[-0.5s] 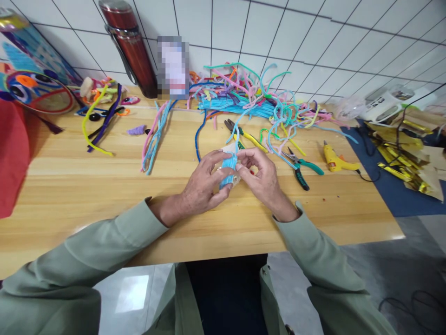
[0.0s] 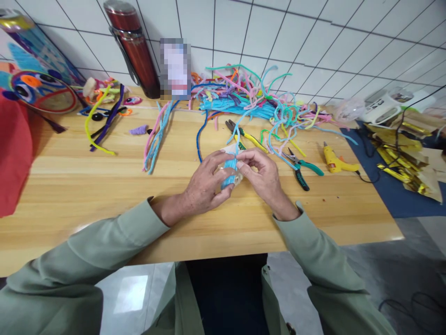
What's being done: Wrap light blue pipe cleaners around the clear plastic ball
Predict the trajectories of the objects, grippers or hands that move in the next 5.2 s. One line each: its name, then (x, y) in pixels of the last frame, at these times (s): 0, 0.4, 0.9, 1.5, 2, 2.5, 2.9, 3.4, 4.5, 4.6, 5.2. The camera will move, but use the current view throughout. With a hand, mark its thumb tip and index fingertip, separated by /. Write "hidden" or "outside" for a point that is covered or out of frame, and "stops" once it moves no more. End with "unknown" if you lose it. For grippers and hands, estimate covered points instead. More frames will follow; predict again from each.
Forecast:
clear plastic ball wrapped with light blue pipe cleaners: (229, 173) (228, 173) (224, 174) (223, 173) (225, 172) (214, 161) (218, 165) (218, 162) (226, 173) stops
small white paper scrap: (231, 150) (231, 149) (229, 152) (242, 162) (253, 170) (242, 168) (245, 171) (281, 157) (343, 130) stops
left hand: (230, 185)/(238, 175) (231, 185)/(234, 160) (230, 174)/(226, 156) (230, 175)/(225, 159) (228, 179)/(228, 158) (218, 164)/(210, 146) (220, 166)/(213, 149) (221, 166)/(217, 148) (227, 180)/(226, 159) (228, 180)/(228, 159) (229, 183)/(231, 159)
right hand: (237, 163)/(235, 161) (238, 164)/(234, 161) (235, 168)/(228, 165) (234, 173)/(226, 170) (238, 166)/(233, 159) (248, 156)/(243, 151) (243, 167)/(244, 170) (290, 148)/(282, 147) (252, 164)/(259, 175) (253, 164)/(259, 175) (251, 164)/(248, 167)

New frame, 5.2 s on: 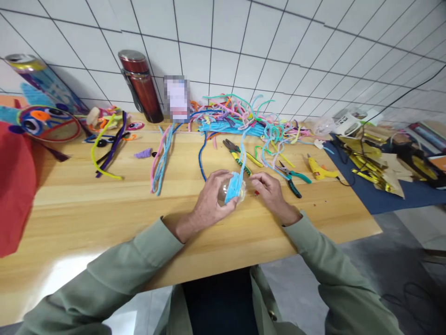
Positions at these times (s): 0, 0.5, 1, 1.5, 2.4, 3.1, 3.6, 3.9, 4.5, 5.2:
clear plastic ball wrapped with light blue pipe cleaners: (232, 189) (236, 193) (238, 198) (239, 195) (235, 194) (233, 192) (232, 191) stops
left hand: (233, 198)/(234, 177) (236, 202)/(241, 181) (237, 207)/(246, 190) (236, 209)/(244, 192) (233, 207)/(242, 184) (233, 200)/(236, 178) (231, 198)/(235, 177) (231, 198)/(234, 176) (234, 197)/(231, 174) (235, 198)/(233, 174)
right hand: (250, 179)/(247, 181) (249, 184)/(242, 177) (248, 191)/(243, 182) (248, 191)/(243, 183) (244, 189)/(239, 180) (247, 189)/(240, 183) (307, 179)/(305, 174) (332, 181)/(325, 172) unknown

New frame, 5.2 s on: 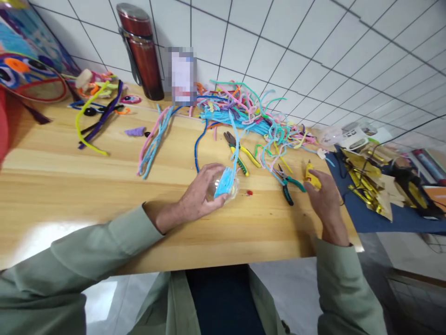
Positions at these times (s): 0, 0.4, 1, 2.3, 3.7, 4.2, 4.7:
yellow hot glue gun: (312, 177) (310, 178) (310, 178) (310, 178) (310, 178) (312, 174) (295, 176)
left hand: (226, 195)/(228, 170) (226, 189)/(224, 169) (228, 194)/(225, 168) (227, 195)/(228, 168) (219, 189)/(217, 164) (221, 188)/(217, 165) (221, 186)/(217, 164)
right hand: (301, 183)/(301, 171) (223, 198)/(231, 170) (226, 194)/(231, 170) (231, 175)/(231, 176) (324, 195)/(323, 189) (316, 185)/(313, 176) unknown

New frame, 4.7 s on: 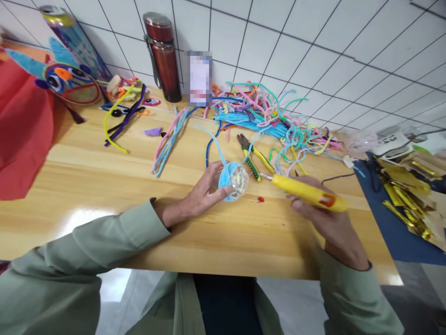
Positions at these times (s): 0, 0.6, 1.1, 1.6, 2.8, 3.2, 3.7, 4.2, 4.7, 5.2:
yellow hot glue gun: (314, 186) (268, 188) stops

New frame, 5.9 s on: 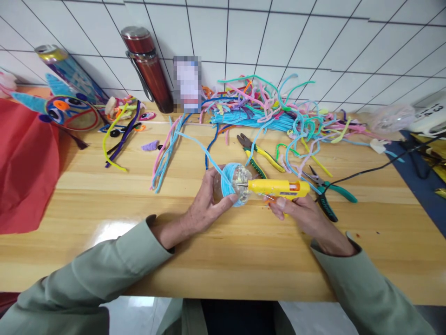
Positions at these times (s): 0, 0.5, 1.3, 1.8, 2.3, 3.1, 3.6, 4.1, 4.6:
clear plastic ball wrapped with light blue pipe cleaners: (233, 184) (233, 184) (231, 185) (233, 188) (238, 200) stops
yellow hot glue gun: (278, 189) (274, 190) (326, 174) (374, 184) (379, 194) stops
left hand: (235, 198)/(227, 170) (236, 198)/(227, 170) (233, 194)/(224, 170) (235, 197)/(227, 172) (242, 210)/(240, 182) (244, 214)/(241, 183) (245, 214)/(242, 183) (241, 210)/(241, 183) (242, 211)/(239, 183)
right hand: (274, 199)/(275, 211) (271, 201)/(282, 216) (321, 191)/(310, 193) (384, 200)/(379, 187) (245, 195)/(239, 185) (245, 195)/(257, 197) (245, 194)/(253, 195) stops

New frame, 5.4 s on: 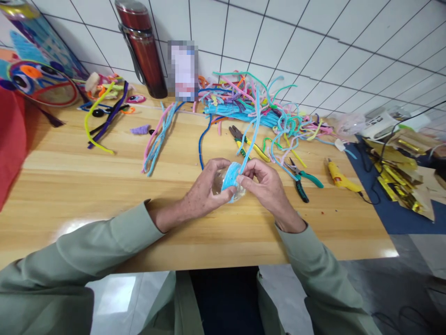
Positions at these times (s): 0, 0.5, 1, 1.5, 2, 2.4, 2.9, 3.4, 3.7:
clear plastic ball wrapped with light blue pipe cleaners: (229, 180) (229, 179) (229, 179) (231, 182) (231, 183) (231, 184) (232, 185) (230, 188) (228, 189)
left hand: (233, 189)/(231, 168) (232, 190)/(232, 168) (234, 192)/(233, 168) (235, 196)/(236, 169) (233, 197)/(239, 169) (233, 198)/(238, 168) (233, 199)/(239, 169) (234, 189)/(232, 172) (232, 187)/(230, 175)
right hand: (237, 177)/(243, 177) (237, 177)/(243, 178) (237, 176)/(243, 176) (239, 176)/(243, 175) (241, 178)/(243, 177) (240, 180)/(246, 178) (240, 180)/(242, 175) (235, 182)/(239, 178) (232, 185)/(238, 183)

